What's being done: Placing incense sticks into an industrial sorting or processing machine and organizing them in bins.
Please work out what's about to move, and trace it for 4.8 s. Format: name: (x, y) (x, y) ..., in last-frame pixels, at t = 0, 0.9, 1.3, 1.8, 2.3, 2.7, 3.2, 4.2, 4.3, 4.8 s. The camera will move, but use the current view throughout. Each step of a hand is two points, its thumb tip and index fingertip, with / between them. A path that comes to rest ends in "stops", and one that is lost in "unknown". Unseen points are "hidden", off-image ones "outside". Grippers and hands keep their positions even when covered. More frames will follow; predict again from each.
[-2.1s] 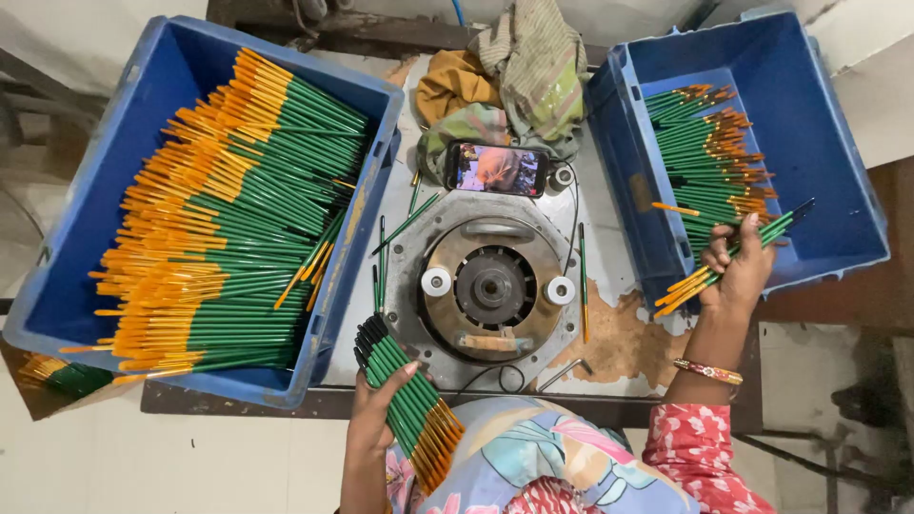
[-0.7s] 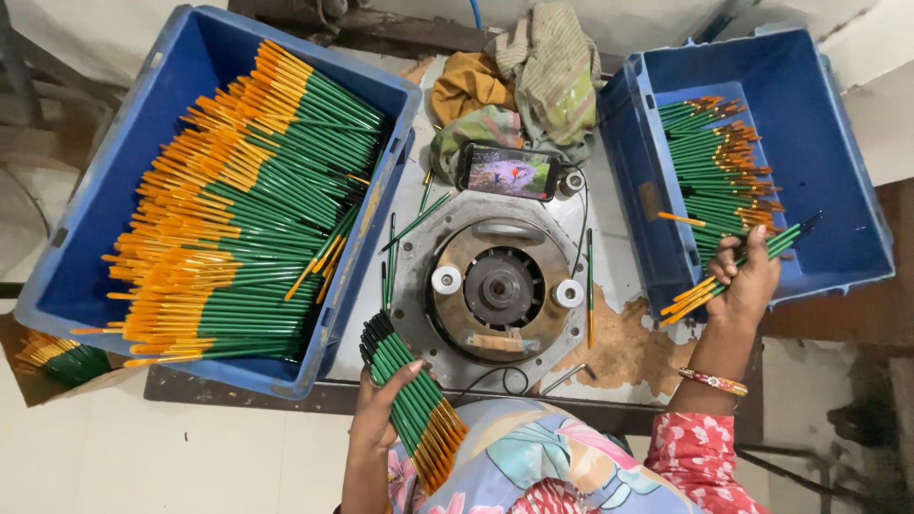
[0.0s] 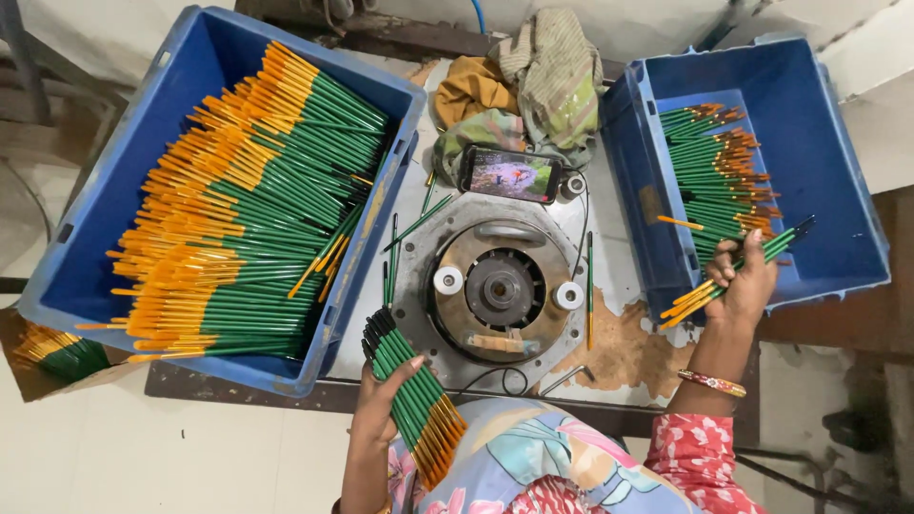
large bunch of green paintbrushes: (410, 395) (410, 397) (414, 398) (438, 398) (449, 398) (421, 376) (449, 394) (417, 400) (417, 401) (444, 402)
small bunch of green paintbrushes: (737, 271) (739, 274) (742, 276) (617, 317) (555, 315) (542, 344) (506, 362) (525, 302) (524, 304) (494, 378)
left hand: (417, 363)/(412, 353) (418, 367)/(412, 353) (419, 365)/(412, 352) (447, 366)/(441, 347) (466, 384)/(462, 355) (438, 355)/(431, 345) (483, 395)/(467, 353) (423, 365)/(422, 358) (423, 367)/(422, 356) (469, 406)/(458, 365)
right hand: (761, 234)/(743, 239) (764, 233)/(745, 239) (768, 238)/(747, 247) (606, 279)/(601, 290) (528, 304)/(529, 306) (528, 325)/(535, 350) (499, 380)/(506, 360) (527, 314)/(527, 286) (525, 315)/(525, 289) (489, 396)/(489, 370)

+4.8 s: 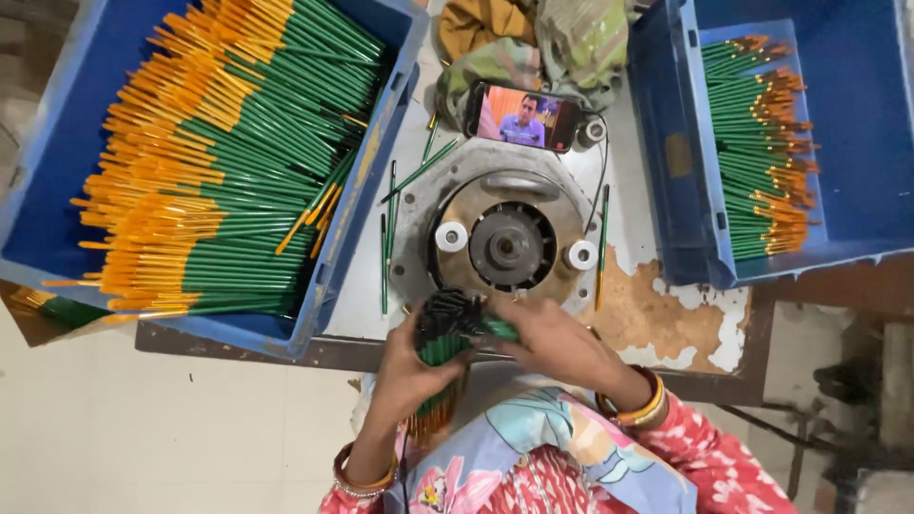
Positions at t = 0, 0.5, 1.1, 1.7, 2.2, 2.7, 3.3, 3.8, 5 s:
large bunch of green paintbrushes: (443, 350) (406, 342) (414, 337) (415, 338) stops
small bunch of green paintbrushes: (497, 327) (559, 247) (530, 244) (588, 243) (535, 240) (529, 241) (622, 229) (530, 240) (533, 243)
left hand: (469, 355)/(460, 312) (413, 311)/(408, 303) (426, 312)/(422, 300) (435, 316)/(424, 302) (422, 311)/(415, 301) (432, 322)/(422, 307) (417, 306)/(420, 292) (424, 308)/(419, 293) (429, 308)/(422, 290)
right hand: (490, 345)/(492, 318) (547, 251)/(550, 235) (525, 252)/(529, 223) (556, 250)/(566, 234) (537, 253)/(541, 220) (531, 252)/(529, 224) (584, 229)/(598, 216) (533, 254)/(532, 221) (536, 252)/(535, 219)

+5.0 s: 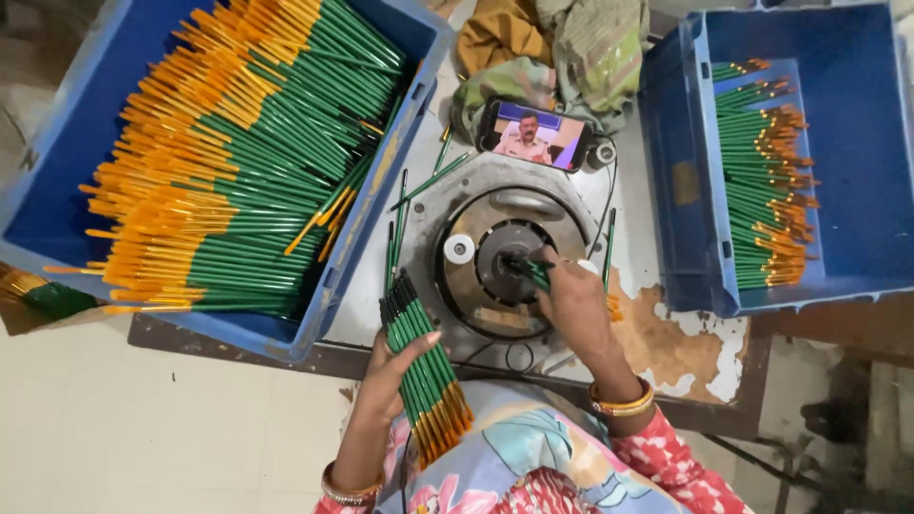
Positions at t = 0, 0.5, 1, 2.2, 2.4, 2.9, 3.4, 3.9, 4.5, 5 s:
large bunch of green paintbrushes: (424, 368) (421, 364) (439, 360) (432, 367) (449, 358) (418, 366) (421, 364) (448, 355) (422, 366) (420, 365)
small bunch of green paintbrushes: (538, 274) (534, 269) (538, 323) (551, 291) (502, 344) (536, 275) (534, 277) (513, 331) (546, 276) (547, 269)
left hand: (434, 335)/(427, 317) (434, 340)/(426, 324) (470, 359)/(454, 313) (455, 353)/(442, 320) (468, 368)/(448, 308) (432, 342)/(424, 321) (434, 338)/(427, 322) (471, 365)/(461, 321) (437, 341)/(432, 323) (437, 340)/(430, 320)
right hand: (541, 283)/(541, 250) (531, 282)/(541, 248) (518, 327)/(531, 309) (543, 300)/(537, 269) (499, 358)/(508, 333) (540, 288)/(541, 258) (529, 288)/(536, 259) (505, 344)/(515, 314) (544, 288)/(549, 254) (540, 280)/(555, 253)

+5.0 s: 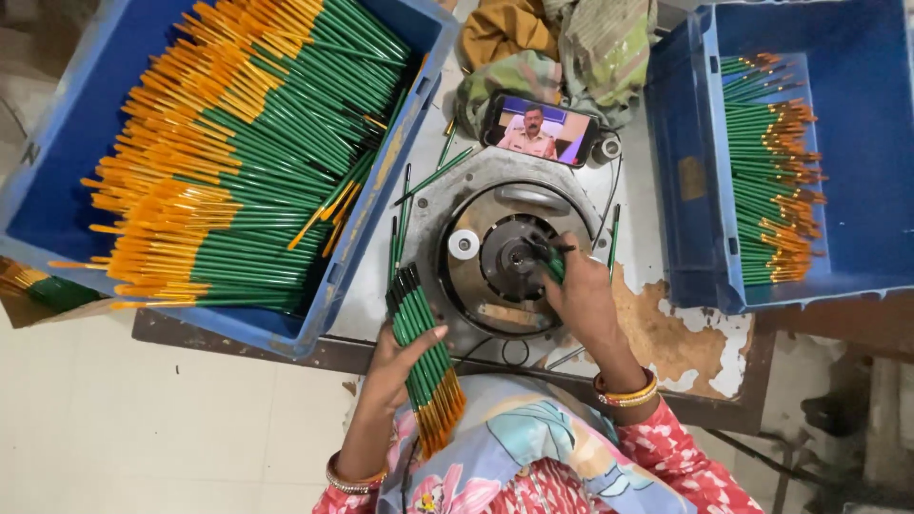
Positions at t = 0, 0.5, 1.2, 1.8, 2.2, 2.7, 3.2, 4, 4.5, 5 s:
large bunch of green paintbrushes: (423, 357) (433, 357) (398, 366) (449, 361) (452, 365) (427, 350) stops
small bunch of green paintbrushes: (551, 263) (605, 279) (619, 208) (781, 226) hidden hidden hidden hidden hidden hidden
small bunch of green paintbrushes: hidden hidden hidden hidden (578, 282) (549, 259) (555, 262) (647, 259) (552, 266) (547, 264)
single green paintbrush: hidden (541, 282) (413, 216) stops
left hand: (441, 332)/(433, 312) (444, 337)/(439, 311) (407, 339)/(400, 322) (476, 352)/(476, 330) (478, 348)/(477, 315) (440, 332)/(429, 315) (439, 332)/(433, 321) (449, 335)/(439, 316) (448, 335)/(439, 317) (446, 341)/(438, 328)
right hand: (543, 273)/(559, 246) (583, 252)/(588, 254) (593, 224)/(608, 185) (759, 229)/(771, 225) (559, 295)/(553, 298) (537, 264)/(543, 255) (539, 265)/(547, 261) (623, 249)/(618, 250) (552, 272)/(558, 260) (547, 269)/(552, 257)

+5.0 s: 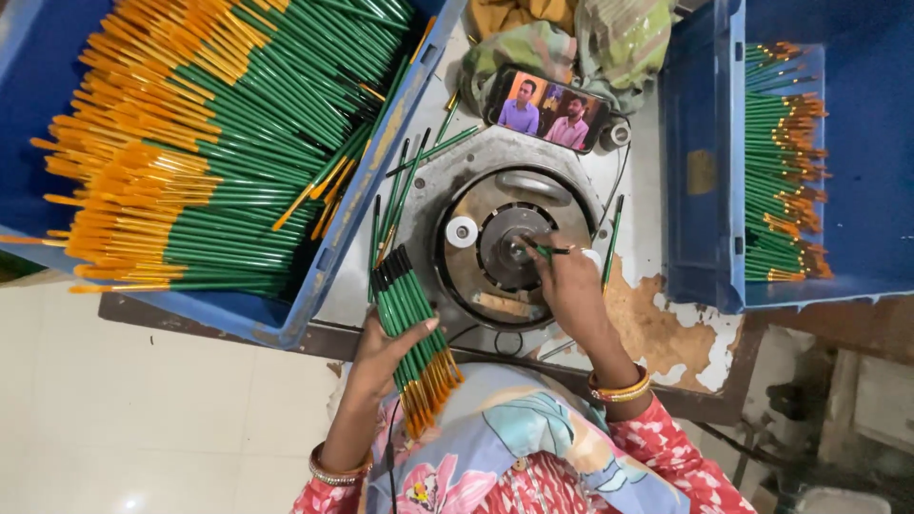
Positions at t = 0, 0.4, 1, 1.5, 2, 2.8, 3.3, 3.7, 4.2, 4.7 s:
large bunch of green paintbrushes: (411, 336) (447, 340) (419, 330) (419, 336) (424, 339) (411, 342) (453, 330) (419, 339) (417, 334) (445, 329)
small bunch of green paintbrushes: (541, 251) (497, 334) (545, 251) (545, 249) (634, 262) (544, 258) (524, 313) (546, 266) (545, 261) (533, 312)
left hand: (431, 325)/(423, 311) (474, 359)/(463, 316) (438, 314)/(429, 304) (440, 327)/(434, 314) (450, 323)/(442, 315) (427, 329)/(417, 308) (476, 352)/(468, 299) (437, 324)/(430, 307) (434, 319)/(422, 305) (471, 350)/(464, 312)
right hand: (542, 256)/(548, 244) (497, 331)/(513, 307) (550, 263)/(549, 237) (545, 259)/(541, 238) (586, 284)/(585, 277) (542, 271)/(549, 245) (505, 337)/(528, 324) (550, 278)/(550, 255) (538, 271)/(547, 247) (512, 322)/(531, 308)

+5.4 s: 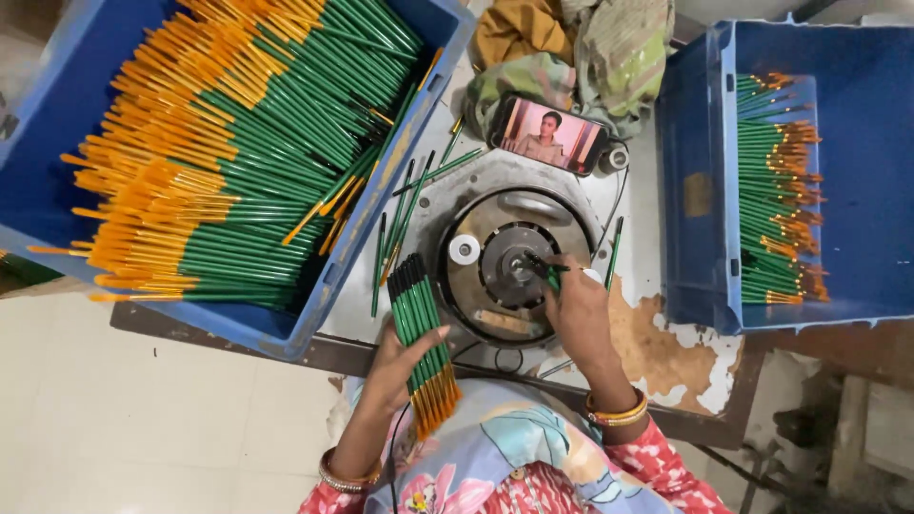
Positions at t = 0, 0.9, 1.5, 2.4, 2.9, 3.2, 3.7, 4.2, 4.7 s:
large bunch of green paintbrushes: (421, 343) (417, 359) (412, 351) (419, 351) (419, 352) (421, 363) (422, 353) (417, 352) (423, 366)
small bunch of green paintbrushes: (550, 273) (640, 282) (548, 281) (633, 290) (545, 284) (544, 277) (631, 279) (543, 286) (566, 289)
left hand: (443, 332)/(431, 319) (434, 347)/(428, 323) (435, 333)/(425, 313) (433, 338)/(431, 310) (439, 334)/(429, 321) (441, 351)/(438, 336) (445, 342)/(437, 334) (433, 336)/(420, 321) (445, 357)/(439, 339)
right hand: (544, 285)/(551, 261) (603, 276)/(608, 273) (545, 292)/(546, 264) (607, 277)/(615, 266) (544, 296)/(549, 267) (545, 295)/(549, 256) (586, 280)/(594, 274) (547, 299)/(546, 272) (542, 299)/(548, 279)

